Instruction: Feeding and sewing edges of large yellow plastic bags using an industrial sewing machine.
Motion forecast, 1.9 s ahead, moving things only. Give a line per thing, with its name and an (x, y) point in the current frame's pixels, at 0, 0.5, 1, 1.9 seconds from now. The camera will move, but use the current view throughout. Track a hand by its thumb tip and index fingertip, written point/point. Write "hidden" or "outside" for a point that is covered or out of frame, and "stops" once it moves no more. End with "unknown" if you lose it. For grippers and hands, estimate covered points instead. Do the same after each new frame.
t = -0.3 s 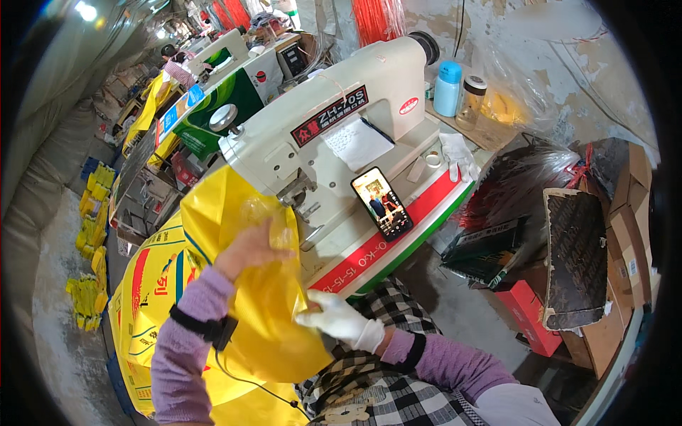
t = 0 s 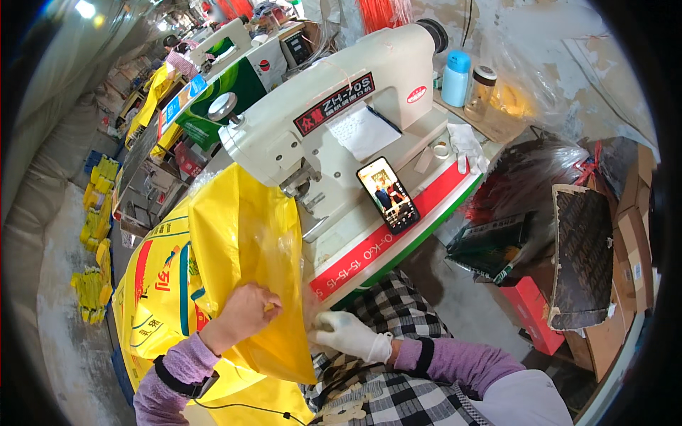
large yellow printed plastic bag: (218, 272) (212, 277) (222, 288) (240, 292)
left hand: (282, 315)/(277, 309) (267, 329)/(260, 318) (311, 333)/(304, 328) (375, 375)/(372, 362)
right hand: (312, 336)/(320, 331) (288, 327)/(285, 324) (329, 326)/(331, 328) (369, 341)/(362, 306)

